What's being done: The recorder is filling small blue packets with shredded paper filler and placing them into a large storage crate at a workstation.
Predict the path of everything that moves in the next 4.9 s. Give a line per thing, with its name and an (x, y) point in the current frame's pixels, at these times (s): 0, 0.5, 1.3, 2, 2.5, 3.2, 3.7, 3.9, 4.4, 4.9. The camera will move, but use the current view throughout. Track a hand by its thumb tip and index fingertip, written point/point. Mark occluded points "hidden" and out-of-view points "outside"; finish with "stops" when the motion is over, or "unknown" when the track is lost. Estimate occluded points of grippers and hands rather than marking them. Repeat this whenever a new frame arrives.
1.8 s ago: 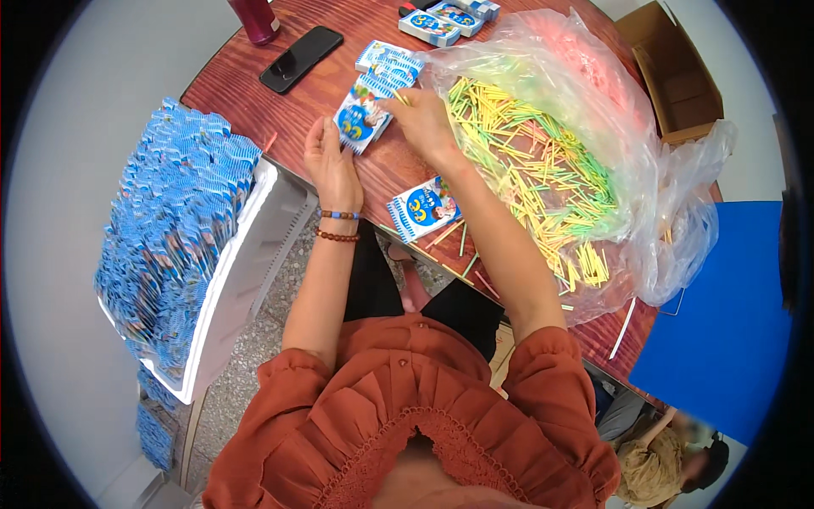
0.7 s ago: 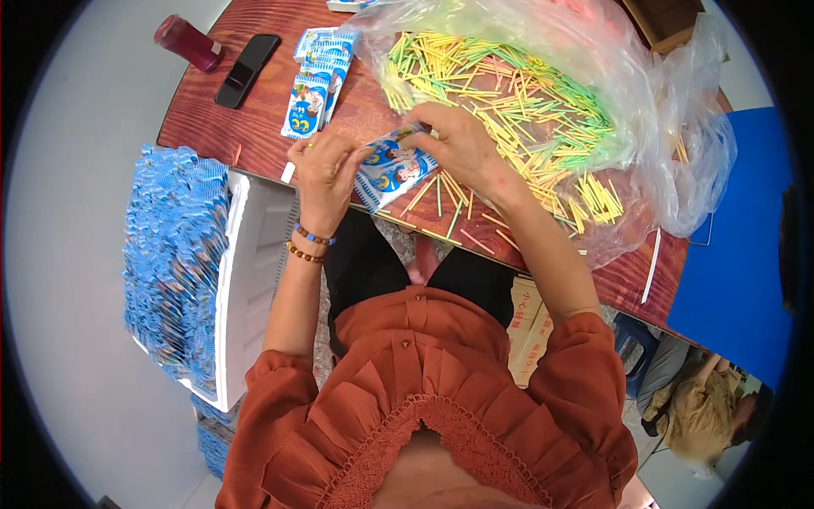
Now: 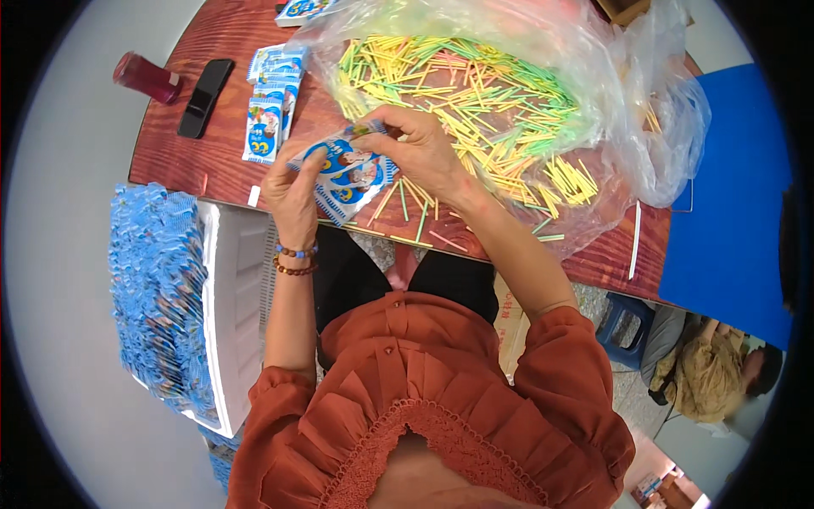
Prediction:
small blue and white packet: (340, 153) (361, 166) (374, 162) (373, 173) (372, 171) (372, 170) (376, 161) (380, 161) (379, 160) (387, 149)
bunch of yellow sticks: hidden hidden hidden hidden hidden (462, 100) (495, 85) (496, 82) (501, 79) (484, 104)
left hand: (322, 155)/(320, 149) (337, 155)/(342, 153) (348, 151)/(363, 156) (351, 160)/(363, 159) (346, 160)/(360, 158) (344, 159)/(356, 156) (349, 151)/(363, 148) (354, 150)/(368, 146) (354, 147)/(369, 144) (361, 138)/(383, 140)
right hand: (363, 143)/(356, 141) (387, 155)/(381, 157) (417, 138)/(405, 152) (456, 137)/(438, 130) (474, 104)/(466, 94) (458, 110)/(468, 99) (486, 77)/(474, 72) (488, 75)/(474, 73) (497, 65)/(482, 61) (496, 90)/(471, 81)

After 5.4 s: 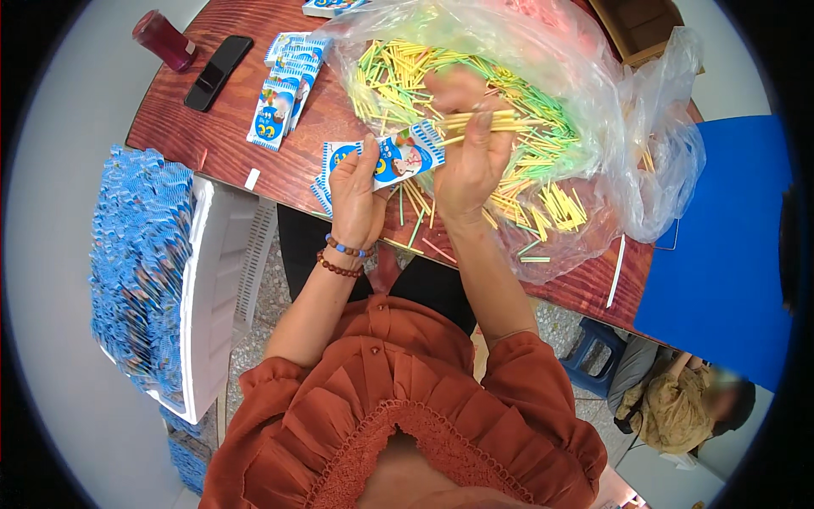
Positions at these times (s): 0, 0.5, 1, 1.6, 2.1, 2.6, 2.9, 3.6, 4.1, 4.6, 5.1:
small blue and white packet: (394, 157) (406, 134) (332, 111) (287, 116) (264, 122) (281, 100) (275, 108) stops
small blue and white packet: hidden hidden (339, 173) (339, 173) (339, 173) (339, 173) (333, 171) (346, 177) (346, 178) (349, 179) (382, 190)
left hand: (368, 141)/(386, 146) (371, 123)/(390, 116) (303, 116)/(333, 92) (283, 156)/(270, 144) (238, 116)/(226, 117) (296, 97)/(264, 83) (314, 151)/(289, 134) (349, 165)/(331, 144) (336, 157)/(314, 135) (328, 156)/(307, 133) (351, 165)/(358, 161)
right hand: (490, 112)/(465, 103) (455, 105)/(434, 80) (364, 109)/(355, 106) (296, 93)/(303, 104) (276, 106)/(288, 110) (304, 102)/(312, 98) (371, 149)/(378, 129) (378, 159)/(382, 154) (368, 175)/(380, 160) (372, 166)/(380, 155) (396, 172)/(389, 166)

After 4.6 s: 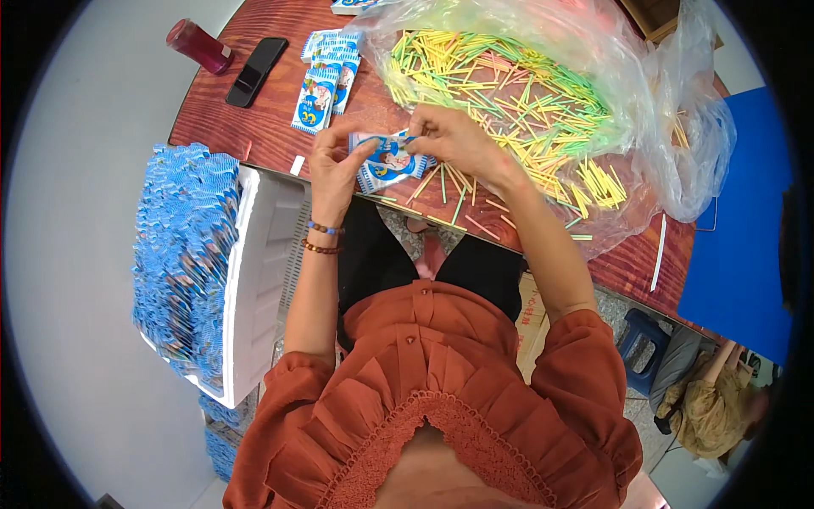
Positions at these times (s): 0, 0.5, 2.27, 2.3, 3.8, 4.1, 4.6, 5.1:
small blue and white packet: (387, 150) (415, 157) (434, 159) (433, 160) (436, 130) (437, 130) (439, 127) (421, 126)
bunch of green and yellow sticks: hidden hidden hidden hidden (550, 72) (510, 84) (474, 113) hidden
left hand: (368, 142)/(347, 122) (390, 148)/(397, 144) (395, 148)/(410, 147) (394, 148)/(409, 147) (405, 125)/(426, 125) (408, 124)/(430, 121) (413, 122)/(427, 113) (392, 125)/(415, 119)
right hand: (411, 149)/(418, 139) (434, 154)/(427, 149) (595, 124)/(591, 113) (596, 127)/(591, 115) (543, 70)/(532, 62) (499, 84)/(482, 72) (485, 93)/(465, 72) (521, 105)/(519, 91)

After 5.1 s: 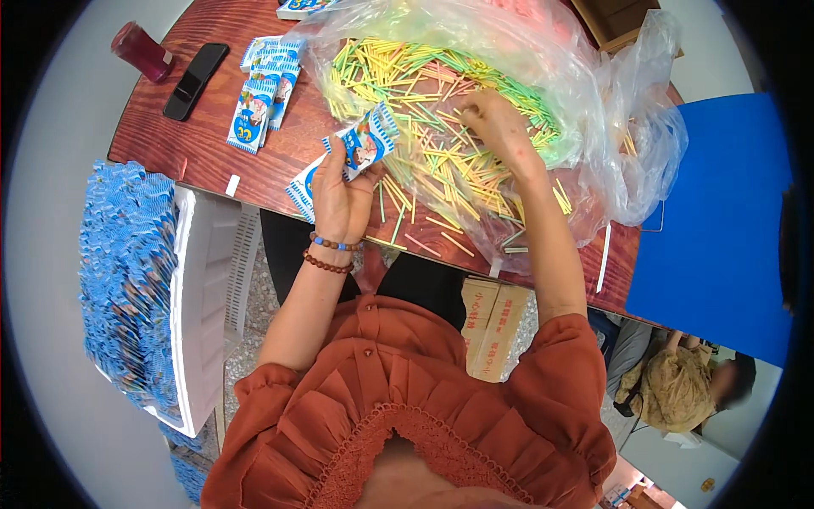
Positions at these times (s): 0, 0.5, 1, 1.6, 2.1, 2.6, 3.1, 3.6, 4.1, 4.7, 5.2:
small blue and white packet: (361, 143) (360, 146) (352, 141) (292, 134) (246, 136) (250, 122) stops
small blue and white packet: (305, 188) (305, 188) (305, 188) (305, 188) (305, 188) (319, 179) (309, 160) (329, 163) (340, 163) (369, 159) (374, 168)
single thin stick: hidden (471, 104) (389, 104) hidden hidden hidden hidden hidden hidden hidden hidden
left hand: (331, 140)/(356, 133) (330, 143)/(353, 136) (317, 143)/(339, 133) (257, 140)/(273, 114) (209, 165)/(215, 149) (317, 177)/(296, 173) (304, 163)/(297, 157) (315, 157)/(319, 153) (317, 158)/(327, 154) (324, 153)/(346, 159) (326, 153)/(343, 160)
right hand: (466, 115)/(465, 101) (465, 114)/(469, 111) (383, 115)/(383, 113) (309, 130)/(309, 126) (264, 115)/(274, 116) (343, 123)/(350, 115) (348, 134)/(351, 124) (362, 153)/(357, 152) (368, 154)/(363, 156) (392, 180)/(380, 161) (529, 131)/(530, 125)

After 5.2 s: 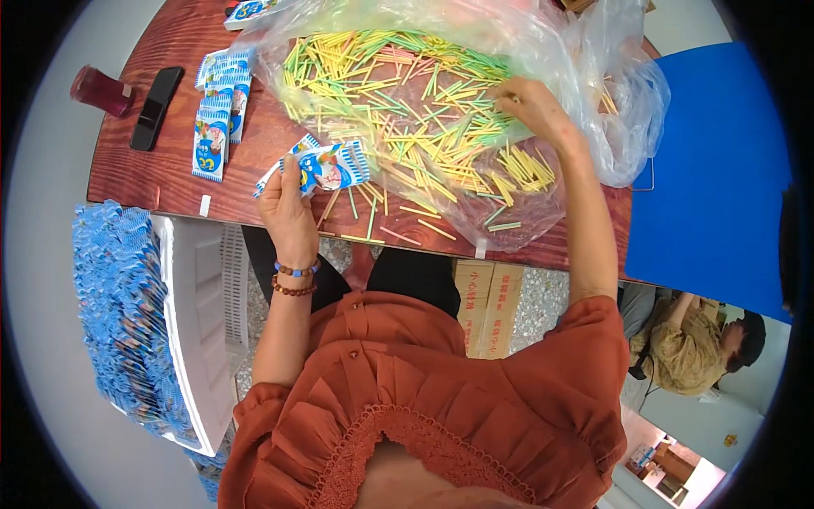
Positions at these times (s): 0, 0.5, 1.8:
small blue and white packet: (329, 168) (327, 164) (320, 147)
bunch of green sticks: hidden (493, 121) (476, 78)
left hand: (287, 159)/(304, 163) (283, 160)/(302, 160) (288, 150)/(309, 146)
right hand: (498, 102)/(498, 95) (502, 130)/(499, 112) (464, 85)/(460, 84)

